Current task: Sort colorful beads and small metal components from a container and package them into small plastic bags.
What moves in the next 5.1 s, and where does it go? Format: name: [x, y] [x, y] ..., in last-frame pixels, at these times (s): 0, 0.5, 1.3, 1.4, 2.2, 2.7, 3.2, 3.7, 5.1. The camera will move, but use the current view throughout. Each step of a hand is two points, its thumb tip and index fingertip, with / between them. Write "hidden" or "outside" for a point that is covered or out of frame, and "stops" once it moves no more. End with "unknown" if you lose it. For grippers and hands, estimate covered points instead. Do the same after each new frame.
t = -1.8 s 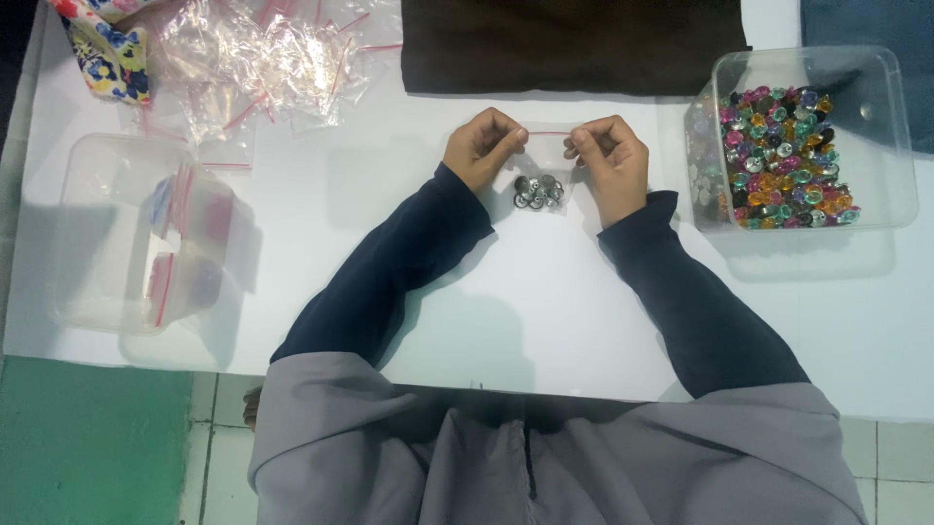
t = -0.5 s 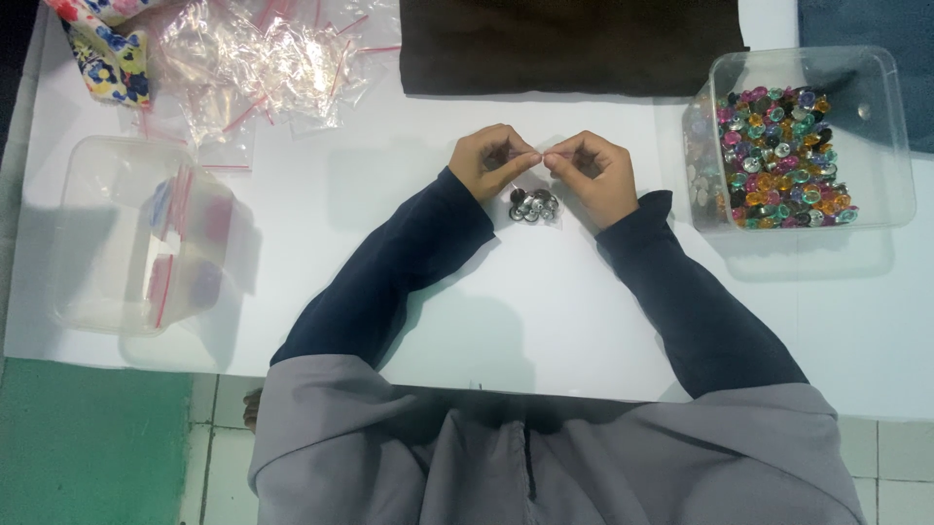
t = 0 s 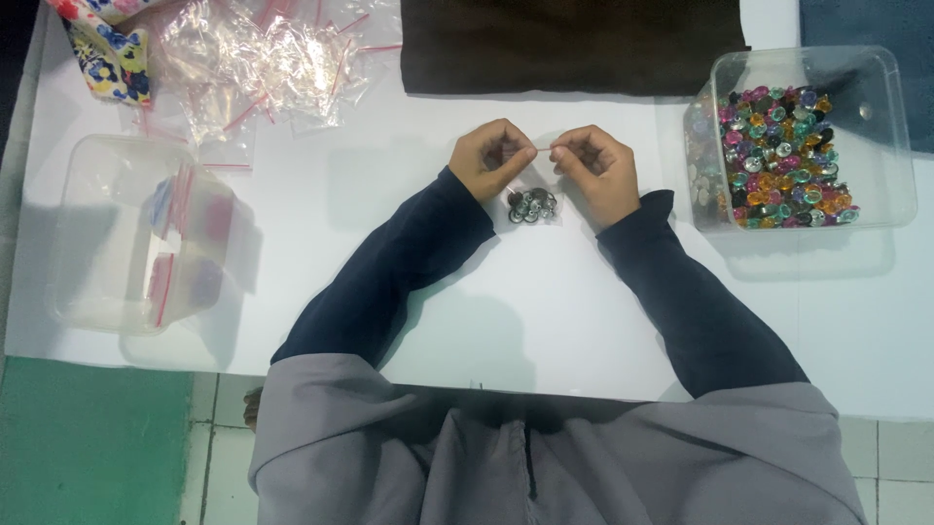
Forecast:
small zip bag of dark metallic beads: [533, 193] [534, 188] [538, 191] [538, 193] [320, 221] [146, 244] [131, 256] [197, 265] [220, 258]
left hand: [534, 151]/[534, 149] [533, 142]/[523, 145] [540, 157]/[525, 149] [536, 152]/[529, 152] [277, 226]/[263, 237] outside outside [104, 289]/[89, 263] [128, 253]/[123, 252]
right hand: [553, 147]/[551, 147] [563, 140]/[559, 143] [563, 140]/[556, 143] [562, 140]/[555, 144] [299, 205]/[282, 208] outside outside [151, 247]/[148, 249] [155, 273]/[119, 253]

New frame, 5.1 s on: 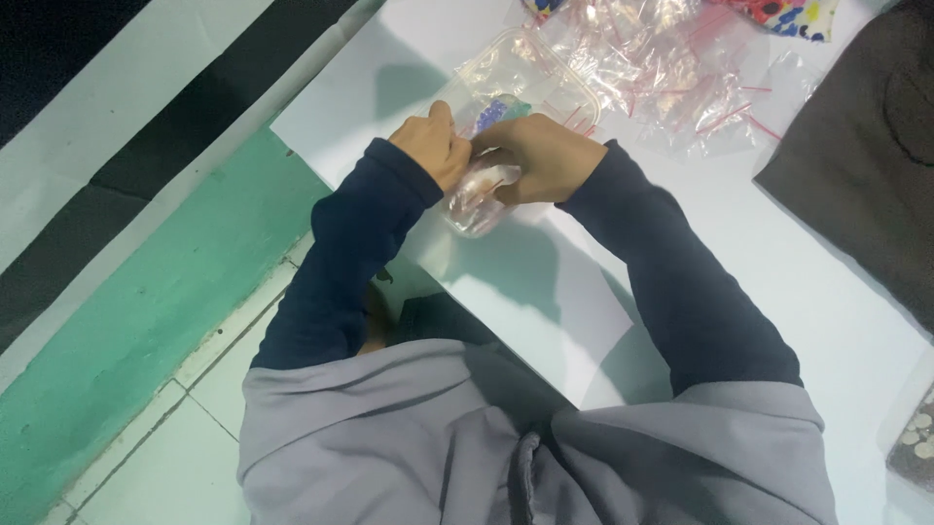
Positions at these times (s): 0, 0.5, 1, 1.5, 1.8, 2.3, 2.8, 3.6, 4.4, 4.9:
small zip bag of dark metallic beads: [476, 184] [471, 183] [472, 190] [473, 189] [477, 186] [469, 170] [461, 157] [461, 157] hidden hidden
left hand: [454, 144]/[444, 137] [469, 138]/[447, 136] [466, 150]/[451, 146] [467, 165]/[470, 156] [475, 161]/[478, 153] [528, 188]/[519, 172] [567, 235]/[570, 201] [755, 310]/[777, 275] outside outside
right hand: [495, 193]/[467, 148] [485, 159]/[477, 151] [485, 170]/[468, 165] [503, 193]/[484, 183] [514, 162]/[492, 139] [566, 159]/[558, 137] [570, 222]/[573, 195] [775, 324]/[785, 297] [931, 464]/outside outside

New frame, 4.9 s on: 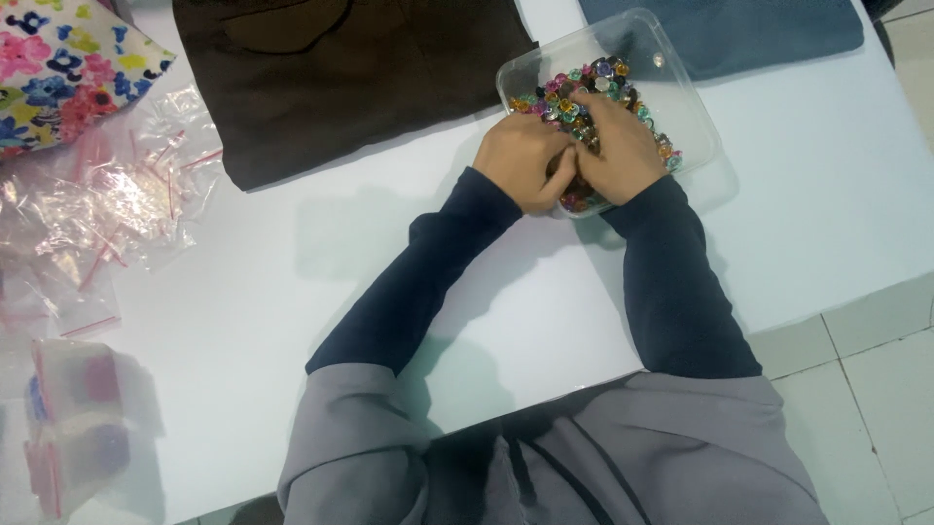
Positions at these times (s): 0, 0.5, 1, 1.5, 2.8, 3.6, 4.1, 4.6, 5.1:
teal faceted bead: hidden hidden hidden hidden hidden [579, 89] [572, 95] [492, 143] [436, 177]
left hand: [575, 155]/[558, 167] [566, 134]/[560, 86] [570, 132]/[559, 114] [586, 120]/[579, 96] [594, 117]/[589, 87] [578, 98]/[576, 90] [570, 111]/[565, 98] [488, 181]/[485, 173] [430, 178]/[426, 168]
right hand: [574, 140]/[574, 93] [564, 164]/[573, 89] [580, 141]/[570, 108] [590, 104]/[592, 87] [611, 80]/[574, 65] [601, 84]/[576, 62] [581, 98]/[573, 91] [483, 183]/[478, 172] [452, 208]/[435, 177]

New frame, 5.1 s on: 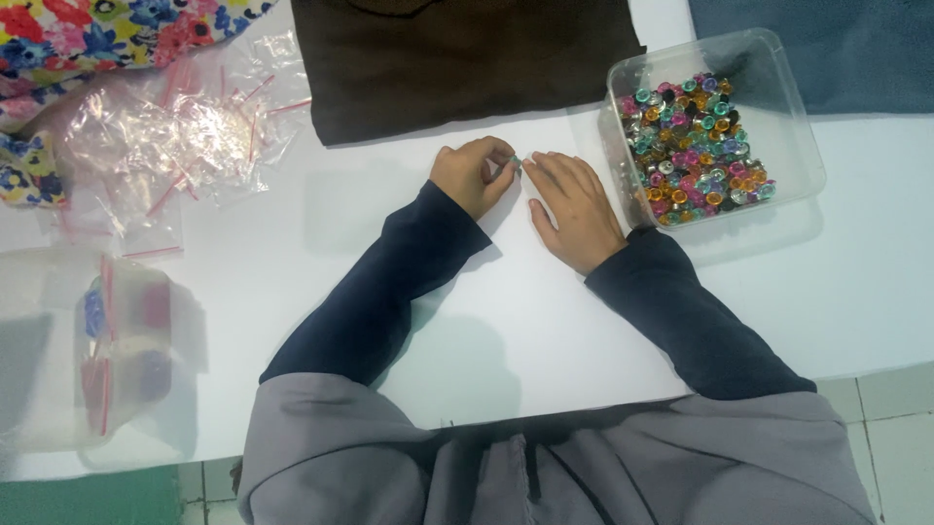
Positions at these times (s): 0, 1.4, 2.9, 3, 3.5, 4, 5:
teal faceted bead: [518, 165] hidden [493, 159] stops
left hand: [512, 165]/[509, 154] [547, 191]/[548, 152] [641, 125]/[656, 111] [664, 124]/[663, 106] [665, 119]/[659, 106] [577, 165]/[583, 158] [459, 172]/[458, 161]
right hand: [532, 199]/[523, 165] [567, 179]/[555, 149] [694, 105]/[676, 122] [705, 94]/[679, 105] [681, 107]/[668, 107] [583, 157]/[580, 157] [495, 164]/[497, 153]

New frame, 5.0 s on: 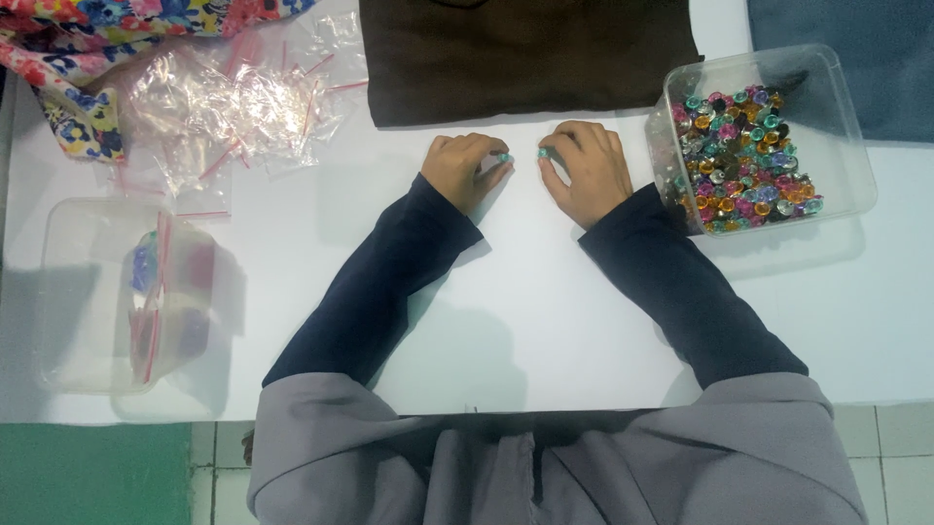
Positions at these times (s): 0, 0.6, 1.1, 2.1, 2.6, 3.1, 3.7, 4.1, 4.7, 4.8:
left hand: [504, 165]/[504, 153] [502, 162]/[510, 151] [504, 164]/[510, 145] [588, 204]/[589, 145] [728, 179]/[704, 160] [707, 178]/[687, 162] [736, 138]/[730, 124] [733, 152]/[743, 104] [746, 158]/[751, 143] [744, 158]/[751, 137]
right hand: [542, 159]/[545, 148] [544, 163]/[543, 151] [545, 163]/[544, 137] [598, 228]/[598, 229] [737, 150]/[730, 116] [720, 172]/[705, 127] [787, 116]/[764, 104] [782, 136]/[762, 96] [781, 143]/[763, 111] [769, 140]/[757, 107]

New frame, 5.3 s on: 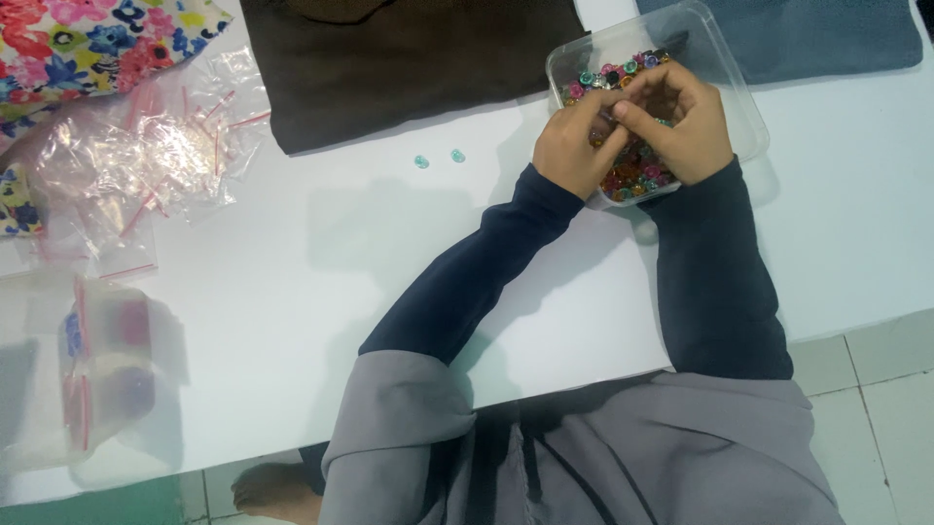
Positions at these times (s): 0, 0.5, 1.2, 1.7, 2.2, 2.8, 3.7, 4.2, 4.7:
left hand: [627, 123]/[623, 104] [555, 153]/[552, 133] [391, 176]/[395, 162] [395, 178]/[397, 158] [392, 174]/[396, 155] [397, 174]/[395, 151] [451, 207]/[455, 178] [588, 167]/[592, 148] [612, 113]/[602, 87]
right hand: [617, 106]/[627, 95] [544, 140]/[555, 138] [427, 174]/[427, 145] [428, 163]/[434, 155] [430, 165]/[433, 155] [456, 161]/[448, 149] [467, 213]/[462, 189] [645, 103]/[634, 84] [605, 139]/[612, 83]

